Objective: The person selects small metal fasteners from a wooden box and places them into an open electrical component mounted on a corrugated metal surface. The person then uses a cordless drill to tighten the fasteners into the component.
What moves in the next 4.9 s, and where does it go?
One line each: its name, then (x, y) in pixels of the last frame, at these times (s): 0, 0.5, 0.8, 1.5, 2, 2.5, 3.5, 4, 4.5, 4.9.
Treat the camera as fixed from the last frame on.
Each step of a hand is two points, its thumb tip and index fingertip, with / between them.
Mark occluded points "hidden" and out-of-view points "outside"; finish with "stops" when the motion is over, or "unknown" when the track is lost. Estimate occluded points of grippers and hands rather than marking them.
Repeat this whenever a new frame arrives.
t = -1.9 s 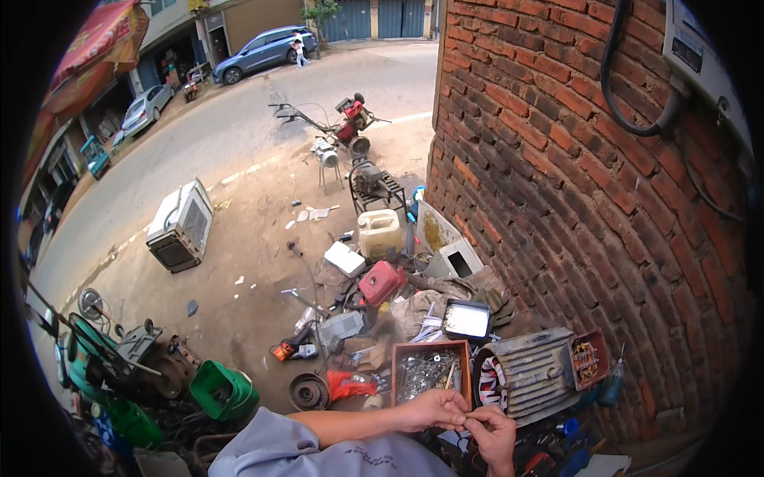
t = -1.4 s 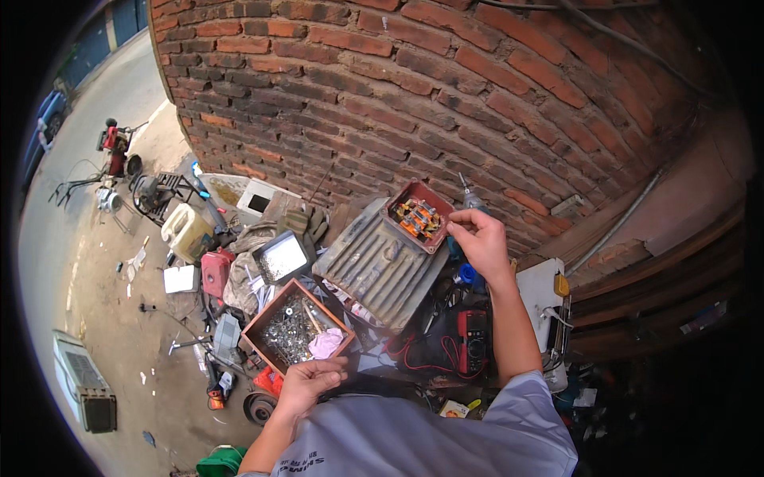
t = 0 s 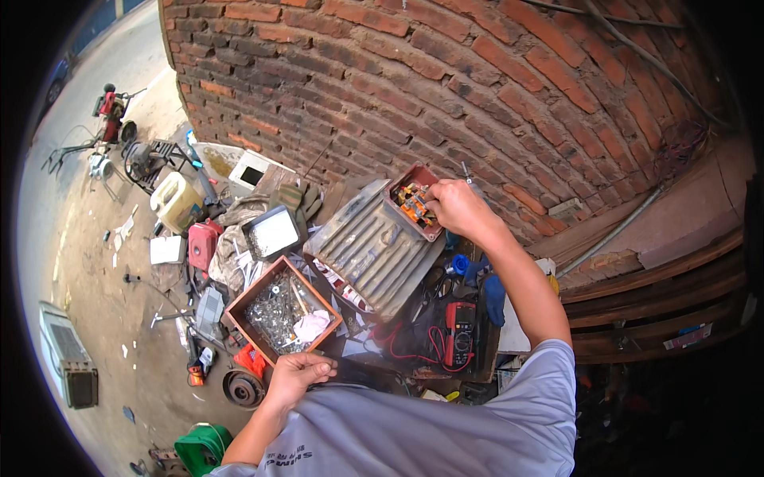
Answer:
small metal nut: hidden hidden hidden (342, 354) (382, 280) (419, 209) (421, 209) (419, 206) (431, 206) (426, 208)
left hand: (327, 365)/(330, 363) (325, 366)/(328, 363) (326, 365)/(330, 363) (333, 355)/(335, 342) (336, 345)/(343, 330) (322, 348)/(328, 339) (320, 355)/(325, 348) (319, 356)/(324, 349) stops
right hand: (431, 203)/(431, 201) (438, 201)/(439, 199) (445, 207)/(437, 202) (371, 339)/(362, 323) (399, 289)/(398, 281) (425, 214)/(425, 205) (424, 212)/(427, 207) (421, 208)/(431, 206) (440, 210)/(432, 206) (440, 206)/(430, 198)

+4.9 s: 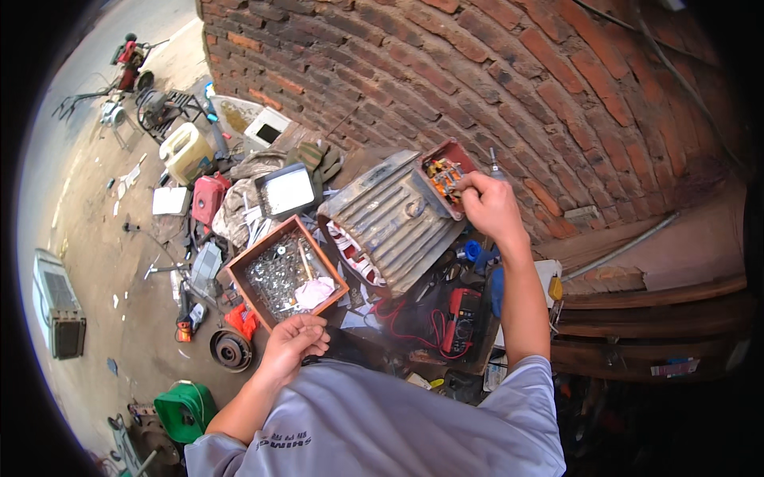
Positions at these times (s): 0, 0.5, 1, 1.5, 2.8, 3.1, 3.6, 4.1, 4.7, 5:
small metal washer: hidden hidden hidden hidden (291, 284) (288, 293) (294, 298) (294, 299) (298, 303) hidden
left hand: (317, 327)/(323, 324) (266, 306)/(263, 297) (259, 308)/(255, 299) (264, 312)/(261, 304) (267, 309)/(269, 300) (284, 298)/(290, 292) (283, 299)/(291, 299) (284, 302)/(287, 298) (290, 309)/(294, 300) (269, 287)/(269, 277)
right hand: (471, 190)/(462, 180) (452, 270)/(442, 265) (296, 286)/(294, 279) (292, 285)/(293, 280) (289, 285)/(291, 287) (293, 293)/(292, 295) (300, 295)/(300, 296) (300, 295)/(299, 296) (300, 298)/(301, 299) (305, 277)/(304, 280)

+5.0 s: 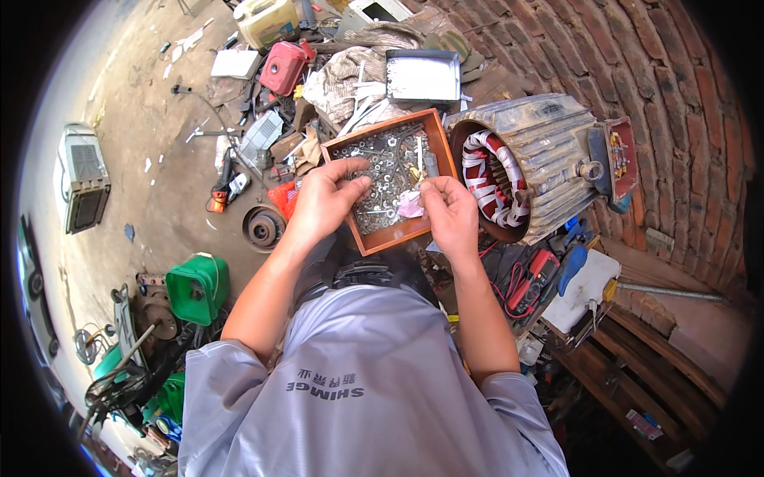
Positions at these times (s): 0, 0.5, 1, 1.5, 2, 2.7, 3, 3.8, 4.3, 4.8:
left hand: (368, 184)/(368, 170) (352, 163)/(356, 164) (333, 193)/(337, 201) (339, 199)/(345, 203) (346, 199)/(350, 202) (375, 217)/(377, 215) (394, 200)/(392, 200) (607, 127)/(599, 118) (604, 133)/(606, 127) (602, 138)/(608, 137)
right hand: (422, 185)/(417, 188) (386, 157)/(386, 162) (394, 190)/(392, 188) (377, 186)/(381, 188) (395, 206)/(397, 201) (608, 149)/(606, 141) (605, 147)/(602, 139) (601, 151)/(595, 141) (604, 156)/(607, 149) (617, 160)/(617, 156)

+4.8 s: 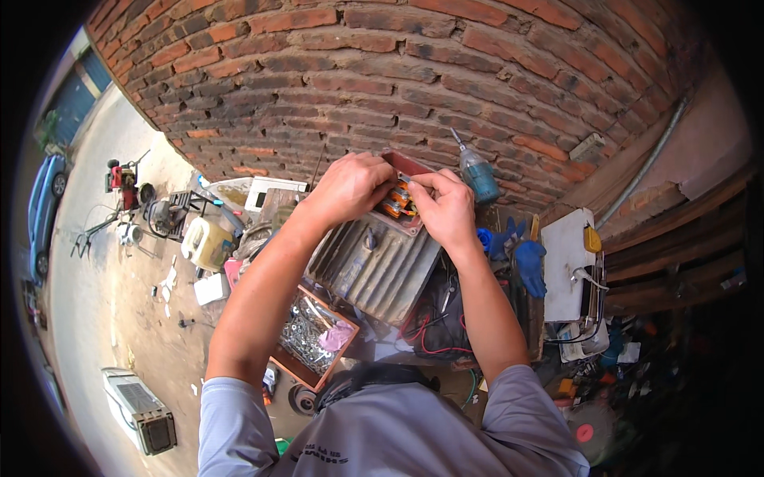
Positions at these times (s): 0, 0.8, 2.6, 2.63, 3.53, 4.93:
left hand: (386, 187)/(388, 182) (387, 171)/(392, 165) (280, 364)/(280, 361) (278, 360)/(278, 357) (290, 270)/(290, 266) (296, 268)/(294, 265)
right hand: (413, 185)/(416, 179) (417, 166)/(417, 160) (346, 354)/(345, 350) (346, 353)/(344, 349) (348, 365)/(347, 360) (348, 375)/(349, 372)

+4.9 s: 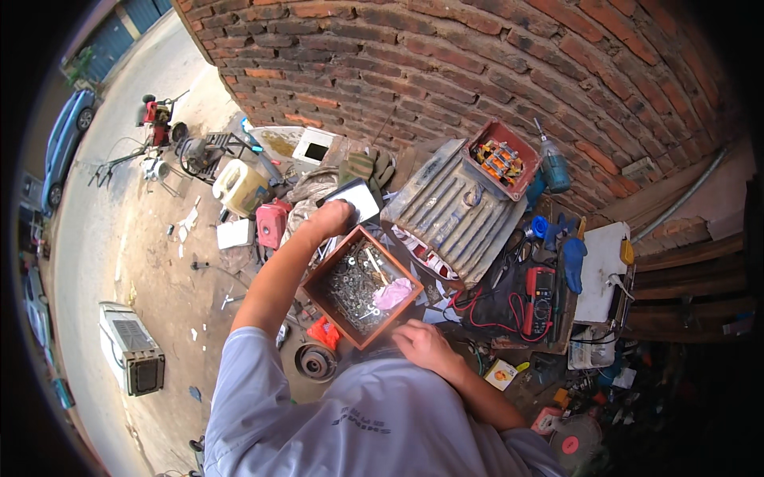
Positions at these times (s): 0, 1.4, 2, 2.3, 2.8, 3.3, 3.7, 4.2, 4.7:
small metal nut: hidden (509, 160) (481, 153) (484, 154) (484, 155) (484, 156) (490, 157) stops
left hand: (349, 221)/(348, 217) (374, 306)/(380, 302) (375, 319)/(376, 315) (371, 323)/(378, 315) (367, 331)/(376, 324) (369, 332)/(375, 325) (368, 332)/(373, 325) (372, 327)/(380, 321) (378, 327)/(385, 319)
right hand: (396, 337)/(396, 334) (516, 166)/(514, 161) (492, 159)/(489, 154) (491, 161)/(494, 157) (490, 160)/(492, 155) (491, 160)/(488, 152) (495, 162)/(493, 155) (493, 161)/(500, 157) (498, 163)/(494, 154)

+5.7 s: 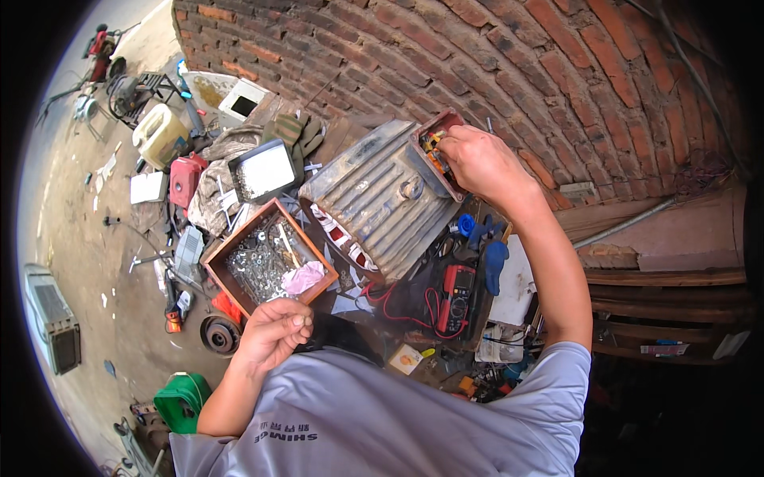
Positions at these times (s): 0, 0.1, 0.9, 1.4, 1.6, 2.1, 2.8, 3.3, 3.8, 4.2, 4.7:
small metal nut: hidden hidden hidden hidden hidden hidden (368, 300) (447, 141) (447, 140) (445, 134) (452, 135)
right hand: (450, 155)/(450, 152) (451, 154)/(453, 154) (439, 145)/(451, 146) (439, 144)/(453, 148) (446, 143)/(454, 150) (464, 159)/(453, 152) (376, 309)/(370, 298) (454, 146)/(452, 136) (453, 145)/(455, 141) (451, 136)/(463, 142) (467, 144)/(453, 137)

